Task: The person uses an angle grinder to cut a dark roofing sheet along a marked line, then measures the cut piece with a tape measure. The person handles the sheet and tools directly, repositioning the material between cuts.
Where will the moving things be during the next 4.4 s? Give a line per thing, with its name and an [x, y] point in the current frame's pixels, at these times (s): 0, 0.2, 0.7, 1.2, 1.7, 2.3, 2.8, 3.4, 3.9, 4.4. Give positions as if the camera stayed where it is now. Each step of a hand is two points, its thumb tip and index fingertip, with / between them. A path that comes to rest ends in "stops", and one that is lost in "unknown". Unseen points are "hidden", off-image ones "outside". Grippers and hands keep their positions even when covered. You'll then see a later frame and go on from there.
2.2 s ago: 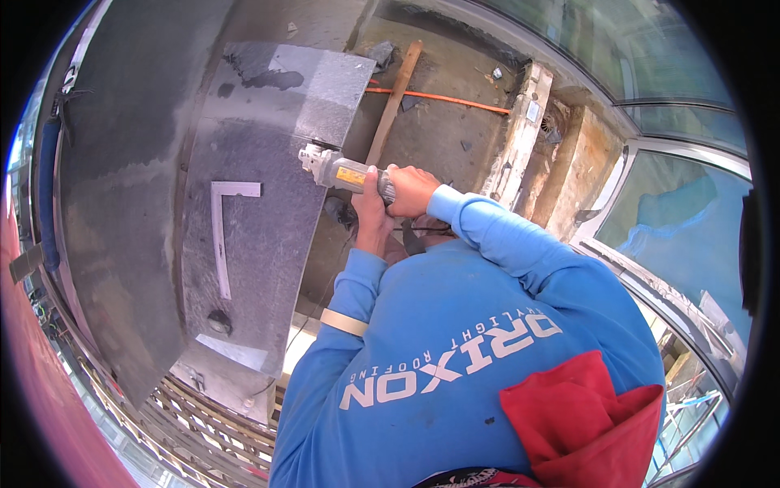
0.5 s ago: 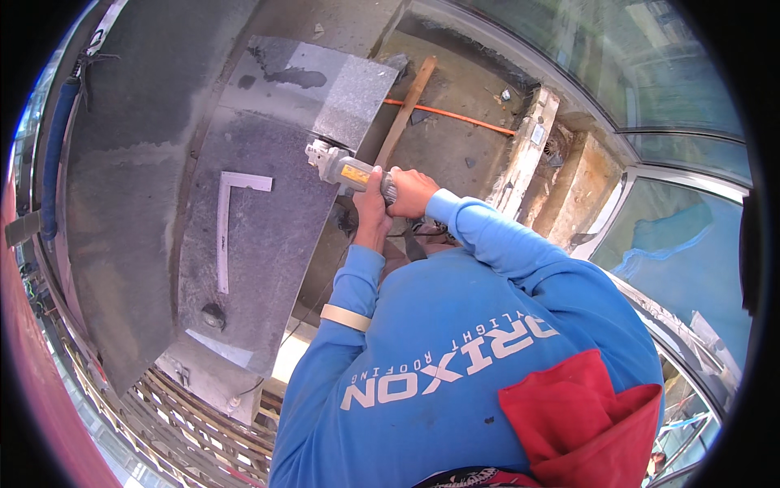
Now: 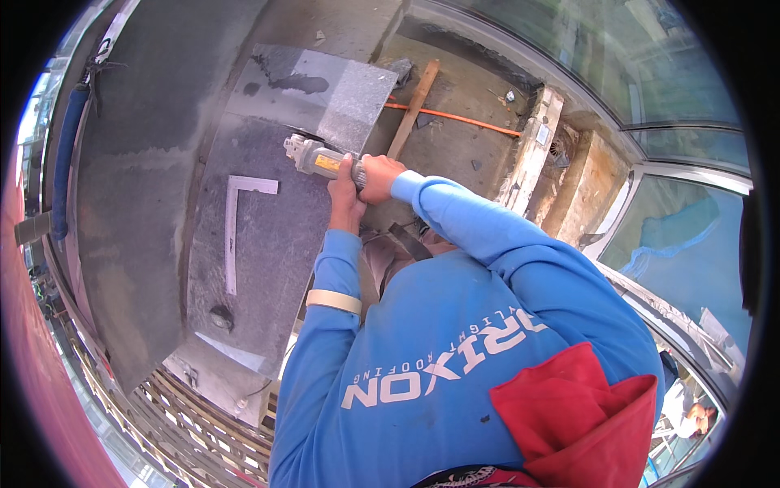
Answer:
angle grinder: [323, 160] [349, 171] [319, 159] [365, 179] [346, 170] [334, 166] [334, 166] [361, 177] [370, 183] [375, 185]
left hand: [345, 155]/[354, 159] [376, 169]/[379, 172] [340, 153]/[349, 159] [390, 176]/[395, 178] [371, 168]/[374, 171] [357, 161]/[363, 165] [358, 162]/[363, 165] [386, 173]/[391, 177] [396, 182]/[401, 185] [402, 185]/[405, 186]
right hand: [367, 196]/[372, 175] [394, 209]/[398, 185] [361, 192]/[365, 174] [409, 217]/[412, 193] [390, 207]/[393, 184] [378, 201]/[382, 178] [376, 201]/[381, 179] [403, 216]/[409, 191] [415, 222]/[416, 197] [419, 224]/[421, 200]

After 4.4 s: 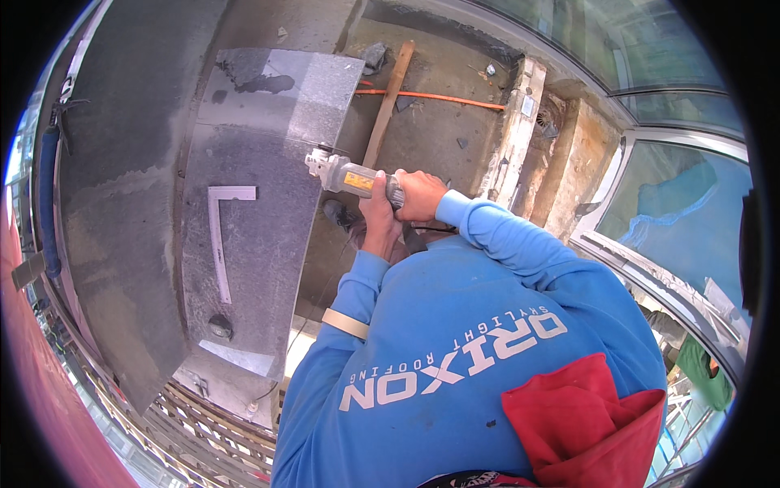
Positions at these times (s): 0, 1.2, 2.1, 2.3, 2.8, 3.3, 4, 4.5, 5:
angle grinder: [352, 178] [329, 168] [281, 155] [275, 155] [328, 167] [286, 154] [263, 150] [266, 151] [301, 160]
left hand: [380, 174]/[383, 175] [355, 163]/[358, 164] [303, 147]/[312, 150] [298, 146]/[307, 148] [354, 162]/[357, 163] [310, 147]/[317, 149] [283, 142]/[292, 144] [288, 143]/[295, 144] [324, 152]/[330, 152]
right hand: [401, 213]/[402, 188] [377, 200]/[379, 175] [330, 183]/[332, 163] [324, 183]/[327, 162] [376, 202]/[379, 176] [333, 184]/[336, 162] [304, 178]/[312, 155] [310, 181]/[316, 160] [349, 190]/[352, 166]

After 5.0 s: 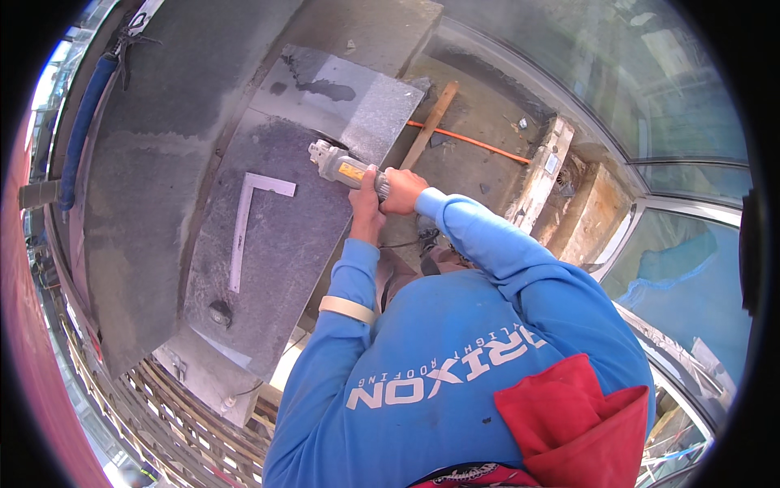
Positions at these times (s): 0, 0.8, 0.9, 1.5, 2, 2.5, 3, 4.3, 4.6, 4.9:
angle grinder: [346, 170] [335, 165] [347, 170] [334, 162] [332, 161] [355, 172] [331, 157] [300, 142] [294, 138] [290, 136]
left hand: [371, 168]/[373, 170] [358, 162]/[362, 166] [371, 169]/[375, 171] [357, 158]/[361, 162] [358, 159]/[358, 162] [380, 170]/[378, 170] [354, 155]/[355, 157] [323, 140]/[326, 144] [313, 133]/[319, 137] [309, 130]/[315, 136]
right hand: [387, 208]/[392, 188] [374, 203]/[381, 186] [387, 209]/[394, 188] [371, 199]/[379, 182] [369, 200]/[377, 180] [389, 210]/[396, 189] [368, 194]/[372, 176] [334, 177]/[344, 159] [327, 171]/[337, 152] [322, 168]/[331, 149]

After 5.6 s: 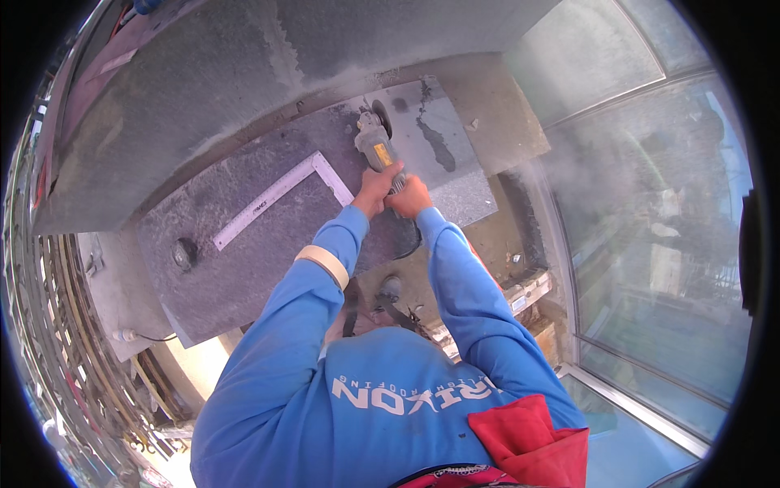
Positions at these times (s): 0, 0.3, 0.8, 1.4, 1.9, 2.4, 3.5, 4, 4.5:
angle grinder: [378, 150] [385, 164] [380, 152] [391, 176] [380, 159] [382, 159] [350, 282] [195, 321] [129, 305]
left hand: [400, 164]/[394, 167] [407, 180]/[400, 180] [401, 165]/[396, 169] [413, 190]/[405, 189] [404, 171]/[398, 174] [405, 169]/[397, 172] [381, 271]/[370, 264] [226, 316]/[222, 304] [144, 301]/[146, 297]
right hand: [384, 201]/[399, 191] [390, 216]/[405, 205] [384, 203]/[398, 193] [395, 226]/[409, 216] [387, 210]/[401, 201] [387, 208]/[401, 199] [375, 316]/[386, 289] [246, 349]/[241, 323] [217, 334]/[214, 309]

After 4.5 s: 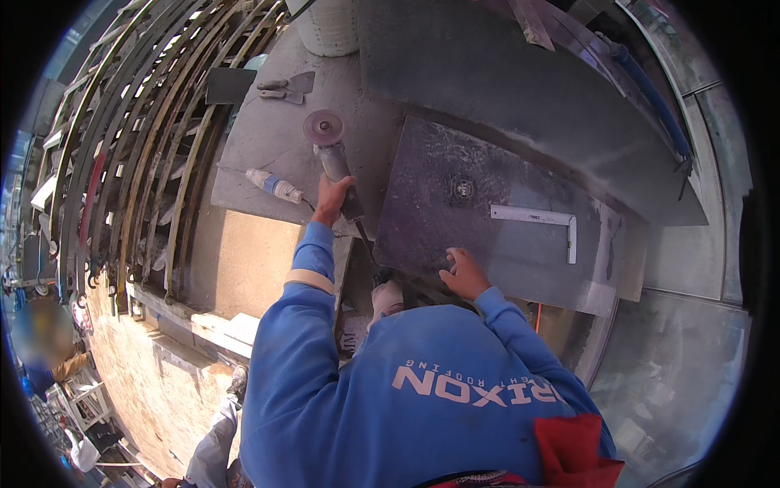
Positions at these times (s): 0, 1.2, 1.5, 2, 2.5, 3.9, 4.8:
large dark tile sheet: [500, 223] [500, 223] [513, 228] [542, 242] [541, 241] [495, 218] [495, 218]
small dark tile offcut: [607, 259] [607, 259] [607, 259] [595, 262] [591, 263] [614, 287] [532, 302]
left hand: [354, 179]/[348, 176] [347, 182]/[325, 173] [403, 199]/[386, 186] [376, 191]/[355, 179] [377, 186]/[355, 175] [599, 295]/[584, 295] [524, 324]/[508, 321]
right hand: [441, 276]/[447, 253] [518, 328]/[522, 332] [578, 314]/[580, 318] [606, 301]/[596, 310] [605, 298]/[594, 307] [615, 315]/[608, 324] [571, 331]/[570, 332]

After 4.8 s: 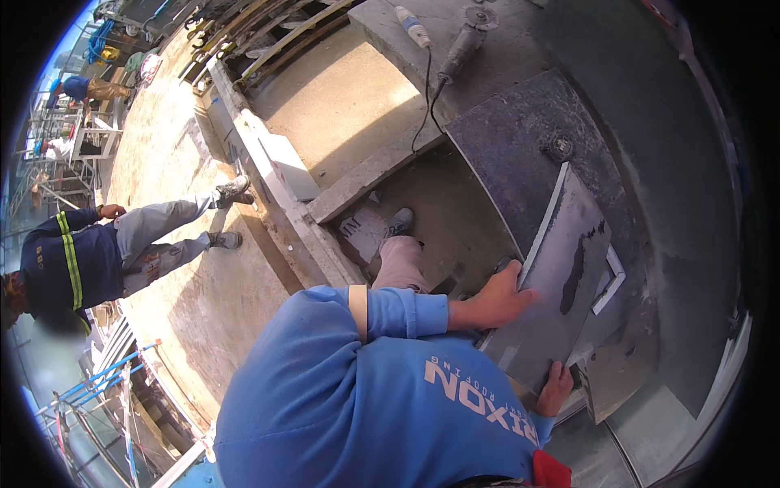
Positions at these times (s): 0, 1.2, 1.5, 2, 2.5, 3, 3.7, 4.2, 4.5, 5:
angle grinder: [464, 45] [464, 45] [464, 45] [464, 45] [464, 45] [464, 45] [451, 41] [569, 143] [655, 258] [610, 360]
small dark tile offcut: [555, 283] [301, 170] [272, 147] [279, 146] [279, 146] hidden hidden hidden hidden hidden
left hand: [534, 293]/[519, 281] [300, 186]/[302, 189] [281, 161]/[276, 163] [364, 247]/[361, 242] [317, 131]/[311, 127] [452, 112]/[444, 95] [457, 55]/[442, 47] [579, 148]/[576, 133] [666, 254]/[652, 252] [638, 343]/[623, 344]
right hand: [558, 361]/[552, 365] [346, 191]/[360, 202] [368, 196]/[379, 195] [419, 266]/[430, 267] [481, 278]/[484, 276] [483, 357]/[483, 357] [419, 348]/[402, 350] [549, 227]/[571, 231] [594, 280]/[605, 271] [562, 371]/[575, 365]

